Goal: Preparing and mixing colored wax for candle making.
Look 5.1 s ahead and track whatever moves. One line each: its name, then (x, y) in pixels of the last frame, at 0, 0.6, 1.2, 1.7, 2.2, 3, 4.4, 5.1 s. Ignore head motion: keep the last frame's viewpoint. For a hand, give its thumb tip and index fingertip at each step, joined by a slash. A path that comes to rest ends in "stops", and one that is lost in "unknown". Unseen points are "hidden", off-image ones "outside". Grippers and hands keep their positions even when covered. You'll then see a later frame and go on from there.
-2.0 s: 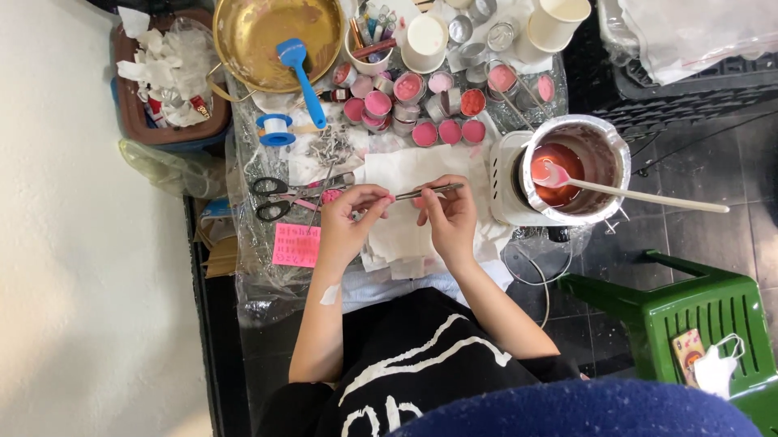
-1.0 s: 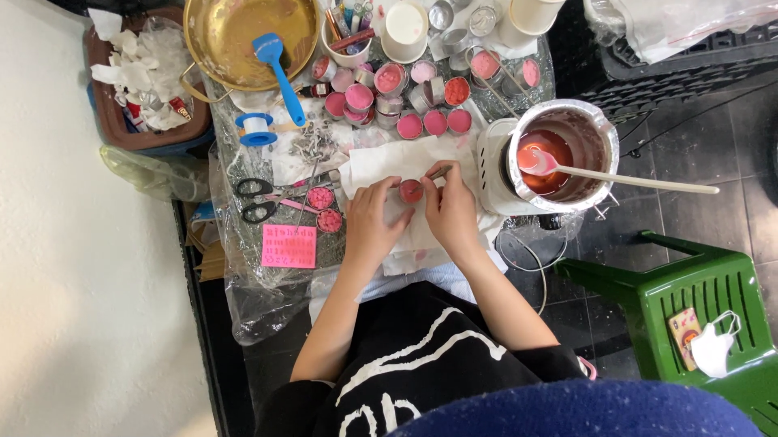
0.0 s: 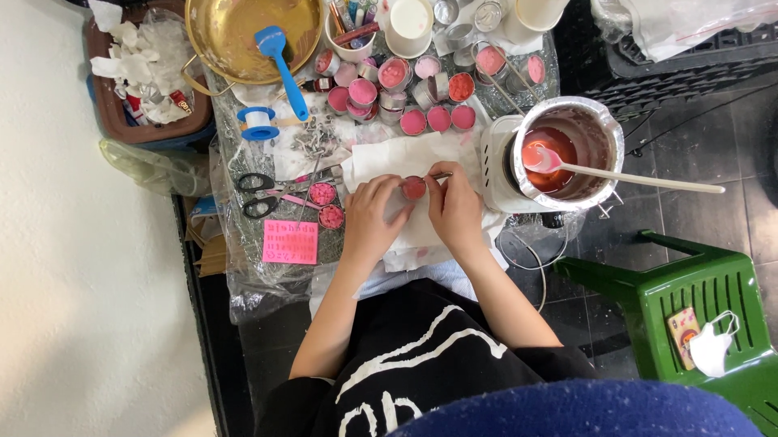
metal tweezers: (436, 177) (426, 184) (421, 186) (410, 187) (414, 182) (424, 182) (430, 180) (421, 183)
small pink wax petal: hidden hidden hidden hidden (378, 189) (397, 187) hidden hidden
left hand: (410, 208)/(400, 180) (316, 197)/(316, 183) (325, 190)/(318, 193) (323, 185)/(319, 181) (370, 188)/(373, 182) (392, 190)/(392, 185) (362, 186)/(359, 175) (321, 201)/(314, 193)
right hand: (428, 179)/(436, 171) (416, 187)/(423, 179) (412, 188)/(420, 182) (406, 189)/(413, 182) (412, 183)/(418, 176) (423, 181)/(431, 174) (422, 184)/(431, 175) (413, 183)/(422, 177)

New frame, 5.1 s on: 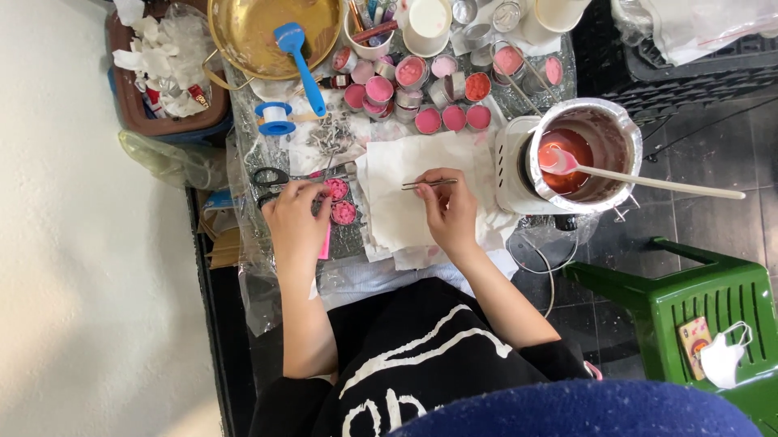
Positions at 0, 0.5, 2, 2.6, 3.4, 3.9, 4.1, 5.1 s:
metal tweezers: (430, 183) (450, 183) (440, 178) (440, 180) (445, 180) stops
left hand: (329, 199)/(323, 191) (327, 194)/(324, 194) (399, 193)/(389, 184) (399, 195)/(397, 189) (414, 201)/(412, 188) (415, 204)/(417, 181) (405, 203)/(404, 184) (338, 200)/(334, 190)
right hand: (422, 184)/(432, 178) (441, 183)/(452, 178) (438, 178)/(445, 172) stops

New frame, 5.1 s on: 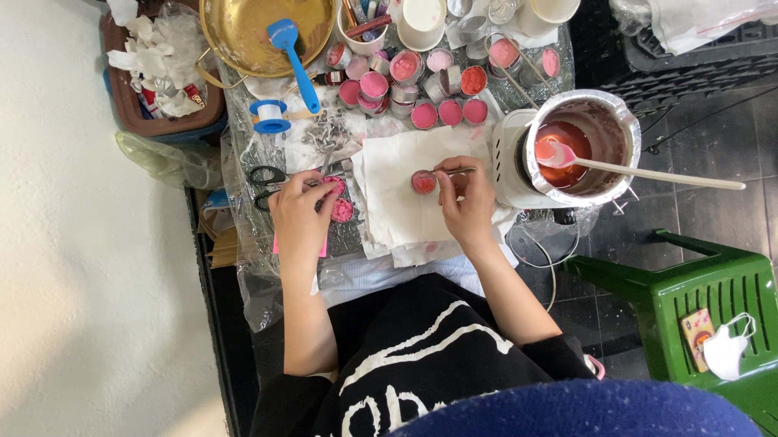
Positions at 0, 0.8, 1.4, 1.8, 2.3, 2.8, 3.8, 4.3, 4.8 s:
metal tweezers: (450, 172) (422, 180) (434, 178) (437, 177) (451, 170) (444, 171) (437, 171) (415, 179) (416, 178)
small pink wax petal: hidden (386, 191) (399, 188) (405, 188) hidden hidden hidden hidden hidden
left hand: (337, 194)/(333, 184) (387, 194)/(379, 195) (398, 196)/(392, 183) (404, 196)/(400, 190) (434, 200)/(412, 153) (422, 199)/(405, 157) (358, 208)/(360, 183) (338, 206)/(335, 203) (332, 200)/(326, 197)
right hand: (439, 172)/(449, 165) (419, 181)/(427, 174) (433, 177)/(440, 169) (436, 175)/(442, 169) (444, 172)/(455, 166) (437, 173)/(447, 166) (430, 174)/(439, 166) (409, 180)/(418, 171) (408, 179)/(418, 173)

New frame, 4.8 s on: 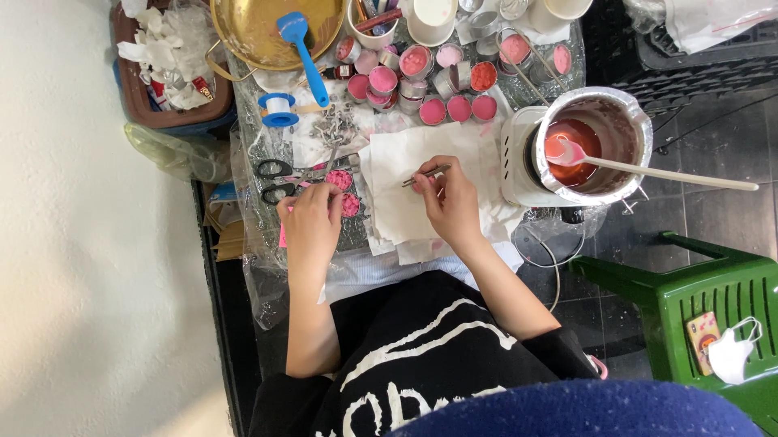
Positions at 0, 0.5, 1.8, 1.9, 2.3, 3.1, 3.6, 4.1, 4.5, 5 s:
metal tweezers: (425, 175) (424, 179) (433, 177) (433, 177) (444, 166) (446, 169) (445, 167) stops
small pink wax petal: hidden (386, 197) (402, 195) (402, 195) hidden hidden hidden hidden hidden hidden
left hand: (341, 195)/(334, 192) (380, 198)/(375, 185) (403, 202)/(397, 188) (403, 202)/(397, 188) (399, 196)/(393, 177) (418, 194)/(414, 179) stops
right hand: (418, 176)/(428, 169) (421, 180)/(429, 172) (431, 176)/(437, 169) (432, 176)/(437, 169) (439, 164)/(449, 158) (439, 173)/(451, 164) (433, 171)/(445, 162) (433, 169)/(445, 161) stops

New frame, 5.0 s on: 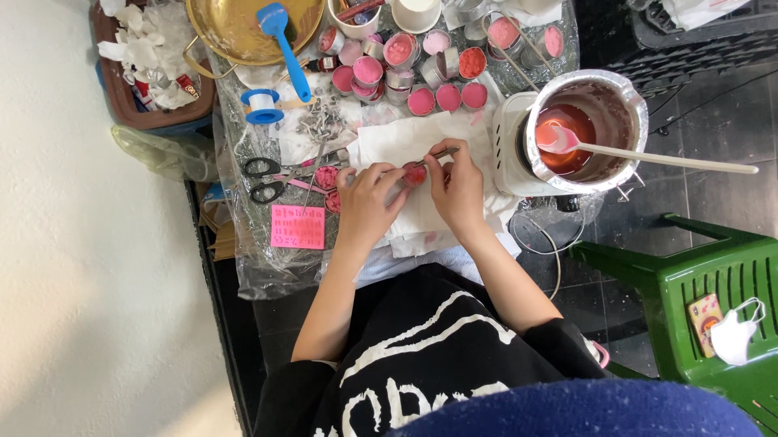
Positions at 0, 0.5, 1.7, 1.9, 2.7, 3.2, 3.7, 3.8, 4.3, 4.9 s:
left hand: (407, 191)/(402, 172) (406, 191)/(402, 177) (409, 190)/(408, 168) (412, 188)/(408, 156) (328, 199)/(327, 194) (342, 204)/(340, 190) (331, 200)/(330, 195) (331, 199)/(327, 196) (337, 198)/(334, 195) (336, 197)/(333, 193)

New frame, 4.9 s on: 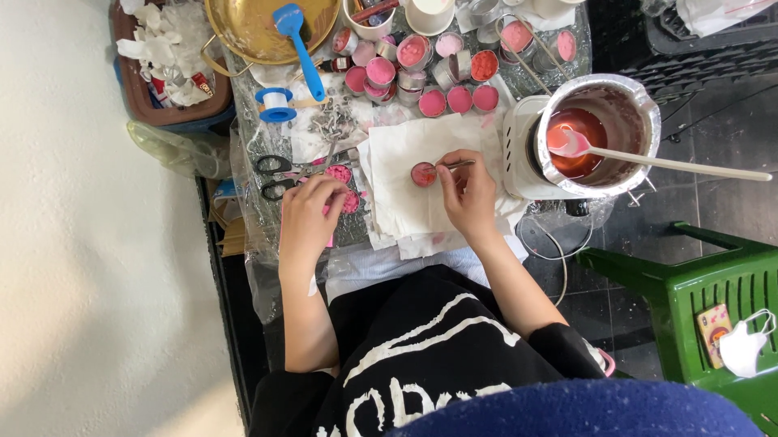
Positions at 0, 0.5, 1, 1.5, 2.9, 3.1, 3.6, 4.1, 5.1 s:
left hand: (344, 195)/(341, 191) (372, 184)/(369, 179) (411, 178)/(413, 169) (413, 174)/(413, 169) (408, 177)/(414, 170) (405, 183)/(416, 174) (406, 181)/(414, 171) (410, 185)/(427, 167) (368, 199)/(362, 189)

